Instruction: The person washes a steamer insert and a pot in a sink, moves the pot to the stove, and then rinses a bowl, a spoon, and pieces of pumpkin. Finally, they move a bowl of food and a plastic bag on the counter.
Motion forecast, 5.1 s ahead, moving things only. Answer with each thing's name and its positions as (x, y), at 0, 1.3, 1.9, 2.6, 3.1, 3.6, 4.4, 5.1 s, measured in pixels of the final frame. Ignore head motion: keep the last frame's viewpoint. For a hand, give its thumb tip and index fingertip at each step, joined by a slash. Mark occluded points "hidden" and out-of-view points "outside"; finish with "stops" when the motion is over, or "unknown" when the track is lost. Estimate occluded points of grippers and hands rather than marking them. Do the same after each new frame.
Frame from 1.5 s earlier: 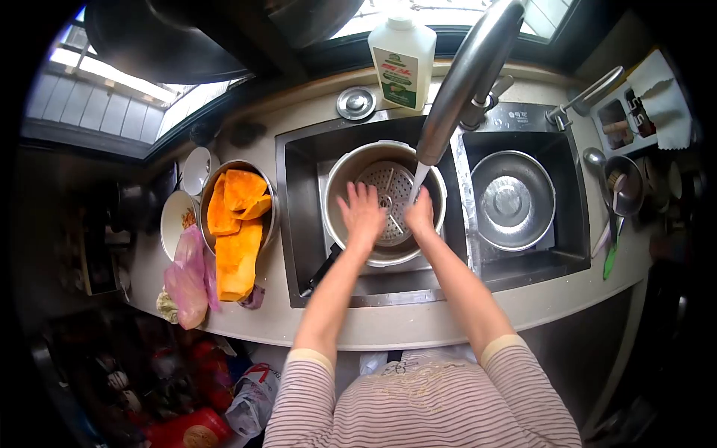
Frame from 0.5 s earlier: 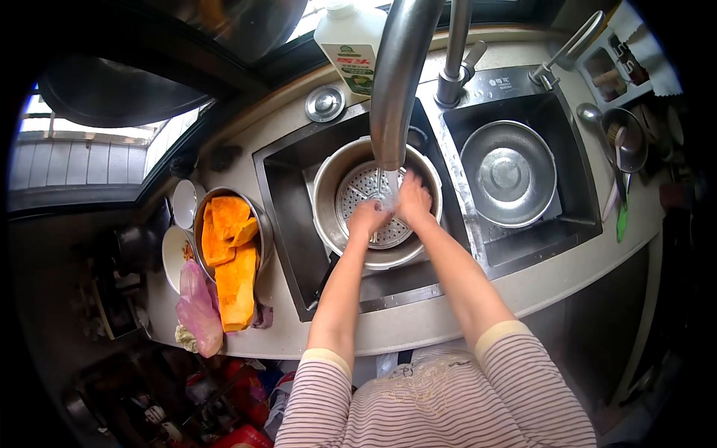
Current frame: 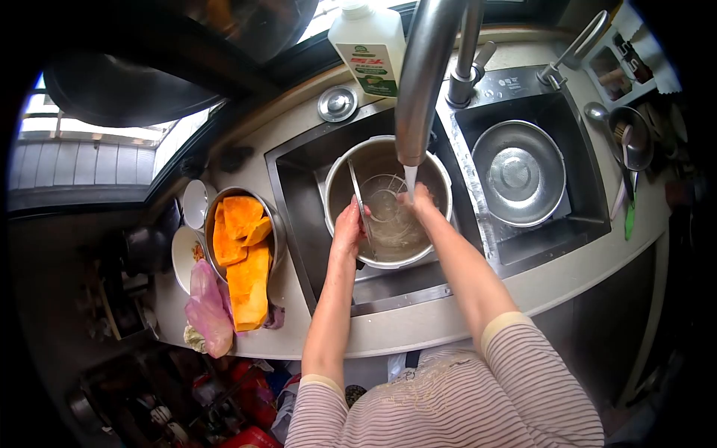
perforated metal steamer insert: (360, 203) (395, 199) (394, 206) (392, 207) (382, 209) (391, 206) stops
left hand: (355, 197)/(366, 210) (409, 216)/(401, 202) (348, 238)/(339, 236) (347, 239)/(342, 237) (332, 231)/(339, 231) (343, 231)/(342, 233) (351, 239)/(346, 233) (349, 240)/(346, 234)
right hand: (397, 188)/(407, 186) (438, 195)/(435, 179) (439, 199)/(440, 189) (391, 229)/(379, 196) (372, 211)/(384, 186) (395, 242)/(400, 238) (485, 47)/(486, 39) (464, 45)/(468, 44)

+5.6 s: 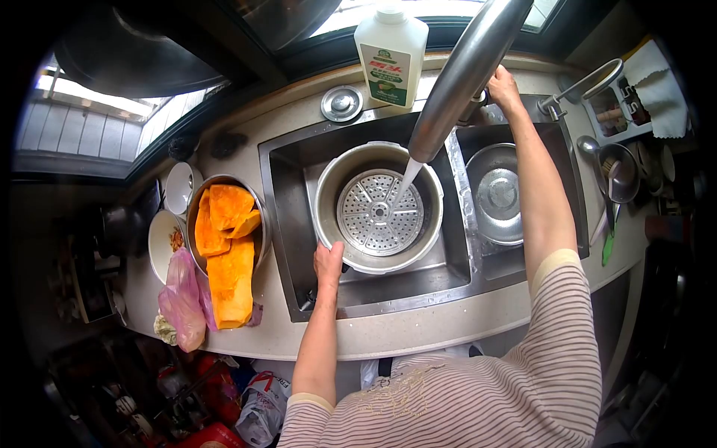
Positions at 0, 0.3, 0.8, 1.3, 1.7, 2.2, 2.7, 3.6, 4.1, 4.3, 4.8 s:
metal pressure cooker pot: (379, 207) (379, 208) (379, 208) (389, 208) (389, 269) (337, 384) (319, 406) (317, 409) (327, 403) (336, 401) outside
perforated metal steamer insert: (380, 212) (380, 212) (380, 212) (382, 213) (384, 239) (362, 309) (370, 302) (369, 307) (362, 327) (362, 327) (427, 373)
left hand: (337, 242)/(334, 235) (339, 242)/(336, 231) (340, 243)/(338, 230) (344, 242)/(344, 230) (331, 308)/(324, 286) (315, 390)/(305, 365) (322, 393)/(306, 369) (324, 390)/(305, 366) (323, 392)/(308, 367) (321, 390)/(309, 368) (389, 442)/(377, 412)
right hand: (480, 68)/(486, 71) (476, 77)/(481, 67) (488, 93)/(490, 89) (432, 224)/(432, 210) (451, 271)/(453, 241) (430, 362)/(454, 304) (370, 342)/(370, 325) (366, 343)/(373, 335) (374, 321)/(379, 296) (396, 294)/(410, 255) (518, 370)/(536, 340)

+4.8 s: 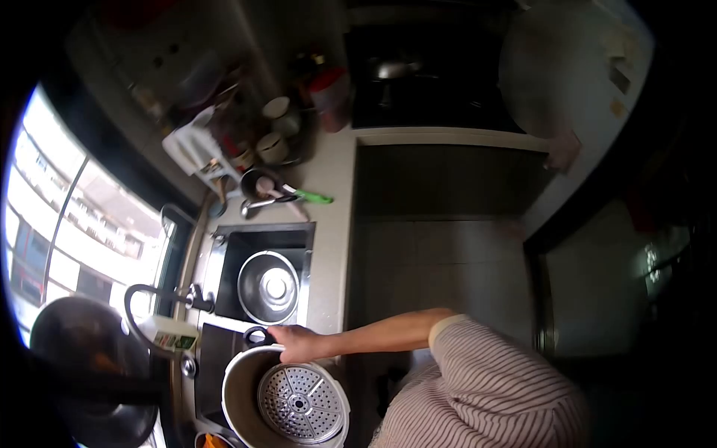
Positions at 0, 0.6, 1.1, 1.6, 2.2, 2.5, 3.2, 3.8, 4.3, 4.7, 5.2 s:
metal pressure cooker pot: (286, 401) (501, 126) (505, 74) (499, 85) (496, 85) (497, 72) hidden hidden hidden hidden hidden
perforated metal steamer insert: (299, 403) (482, 170) (504, 83) (497, 90) (497, 85) hidden hidden hidden hidden hidden hidden
metal bowl of pumpkin pieces: (213, 441) (213, 441) (213, 441) (213, 441) (213, 441) (213, 441) (213, 441) (213, 441) outside (217, 442) (245, 379)
long pumpkin slice: outside outside outside outside outside outside outside outside outside outside (259, 393)
left hand: (299, 447)/(277, 440) (466, 189)/(445, 184) (499, 78)/(479, 73) (500, 89)/(482, 75) (494, 96)/(480, 90) (448, 174)/(439, 176) (336, 417)/(332, 414) (247, 445)/outside (253, 433)/(258, 431) outside (261, 393)/(257, 388)
right hand: (282, 354)/(272, 335) (498, 134)/(491, 124) (521, 71)/(515, 65) (514, 76)/(508, 70) (510, 67)/(507, 61) (511, 68)/(510, 64) (348, 292)/(338, 292) (257, 415)/(255, 413) (214, 441)/(219, 428) (233, 428)/(230, 424) (265, 369)/(261, 363)

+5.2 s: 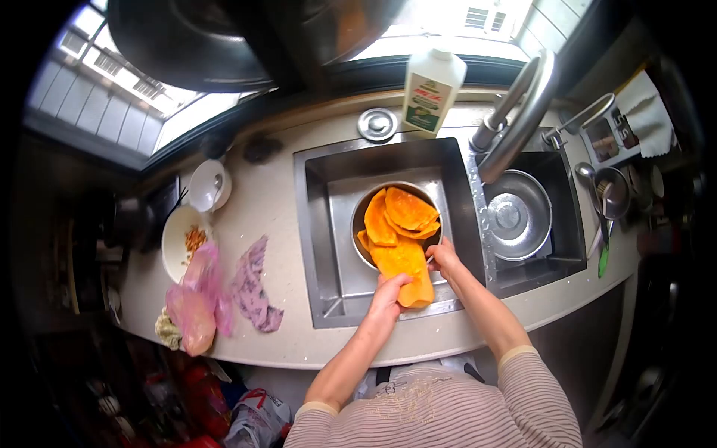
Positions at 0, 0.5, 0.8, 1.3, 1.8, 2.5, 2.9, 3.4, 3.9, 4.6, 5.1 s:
metal bowl of pumpkin pieces: (398, 225) (416, 223) (417, 224) (420, 221) (420, 221) (420, 221) (420, 221) (416, 225) (400, 228) stops
small white bowl: (208, 185) (208, 185) (208, 185) (208, 185) (208, 185) (208, 185) (208, 185) (208, 185) (208, 185) (211, 185) (376, 263)
metal spoon: (217, 186) (217, 186) (217, 186) (217, 186) (217, 186) (217, 186) (217, 186) (217, 186) (217, 186) (220, 187) (367, 279)
main faucet lever handle: hidden hidden (502, 122) (504, 117) (504, 117) (504, 117) (504, 117) hidden hidden hidden (497, 108)
left hand: (412, 280)/(406, 259) (405, 270)/(394, 253) (409, 268)/(393, 251) (408, 234)/(401, 211) (409, 244)/(407, 241) (438, 211)/(437, 210) (458, 238)/(459, 232) (381, 221)/(374, 223) (360, 246)/(356, 242) (212, 192)/(217, 188) (357, 279)/(356, 265)
right hand: (428, 252)/(428, 239) (512, 135)/(514, 124) (500, 101)/(498, 109) (415, 234)/(407, 233) (419, 277)/(421, 260) (446, 213)/(435, 211) (448, 221)/(447, 223) (598, 228)/(603, 219) (538, 236)/(537, 223) (509, 199)/(512, 182) (503, 111)/(501, 102)

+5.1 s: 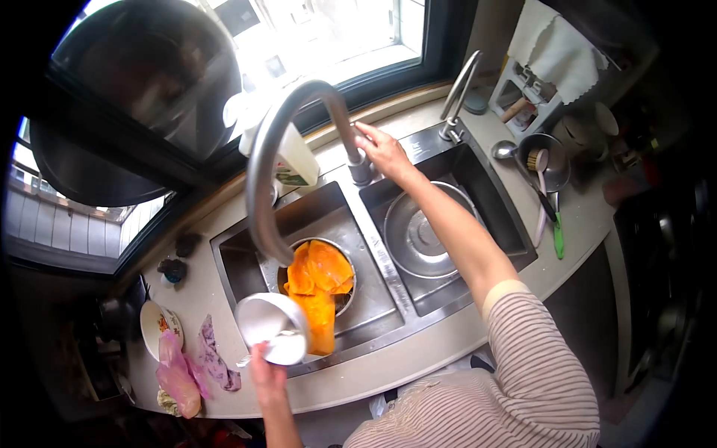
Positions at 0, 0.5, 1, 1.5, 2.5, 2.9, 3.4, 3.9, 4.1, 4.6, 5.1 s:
metal bowl of pumpkin pieces: (317, 278) (317, 278) (317, 278) (317, 278) (317, 278) (317, 278) (317, 278) (317, 278) (315, 278) (316, 280) (220, 301)
long pumpkin slice: (317, 321) (317, 321) (317, 321) (317, 321) (317, 321) (317, 321) (317, 321) (317, 321) (312, 321) (325, 323) (247, 342)
small white bowl: (272, 328) (423, 196) (413, 203) (413, 206) (409, 210) (414, 215) (415, 231) (431, 281) (421, 304) (405, 323) (381, 325)
metal spoon: (272, 342) (420, 212) (413, 216) (414, 220) (411, 224) (418, 229) (407, 246) (422, 275) (411, 295) (398, 315) (371, 318)
left hand: (263, 343)/(265, 330) (405, 209)/(393, 203) (399, 215)/(399, 216) (404, 220)/(402, 220) (405, 226)/(392, 224) (412, 231)/(405, 230) (397, 243)/(388, 230) (278, 295)/(273, 292) (290, 295)/(288, 287) (295, 312)/(297, 303) (218, 342)/(217, 335)
right hand: (358, 141)/(360, 128) (449, 158)/(443, 149) (448, 152)/(443, 146) (449, 150)/(443, 142) (450, 145)/(447, 143) (449, 145)/(448, 145) (442, 178)/(440, 161) (456, 272)/(445, 253) (446, 300)/(440, 280) (430, 325)/(428, 302) (410, 323)/(405, 297)

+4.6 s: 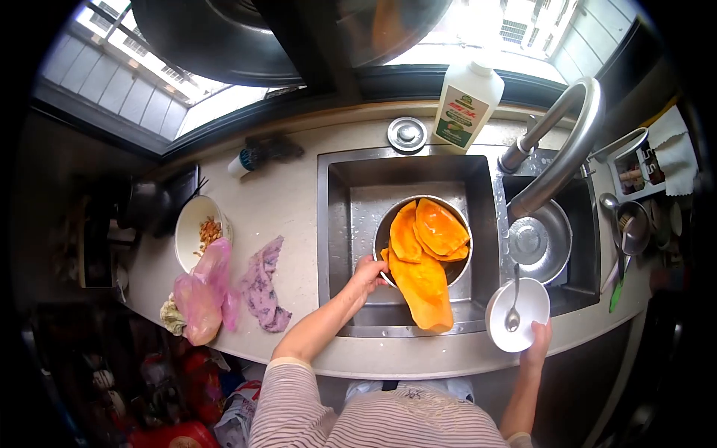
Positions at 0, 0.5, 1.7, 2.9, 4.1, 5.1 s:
metal bowl of pumpkin pieces: (423, 242) (316, 226) (276, 219) stops
long pumpkin slice: (423, 290) (339, 284) (292, 259) stops
small white bowl: (518, 315) (508, 308) (453, 296) (435, 294) (593, 414) hidden
metal spoon: (514, 306) (502, 299) (447, 285) (433, 278) (643, 387) hidden
left hand: (386, 267)/(388, 258) (288, 273)/(288, 265) (244, 167)/(241, 145) (412, 321)/(395, 281) (582, 442)/(567, 340) unknown
right hand: (536, 324)/(535, 303) (530, 316)/(528, 291) (478, 304)/(477, 281) (464, 314)/(477, 275) unknown

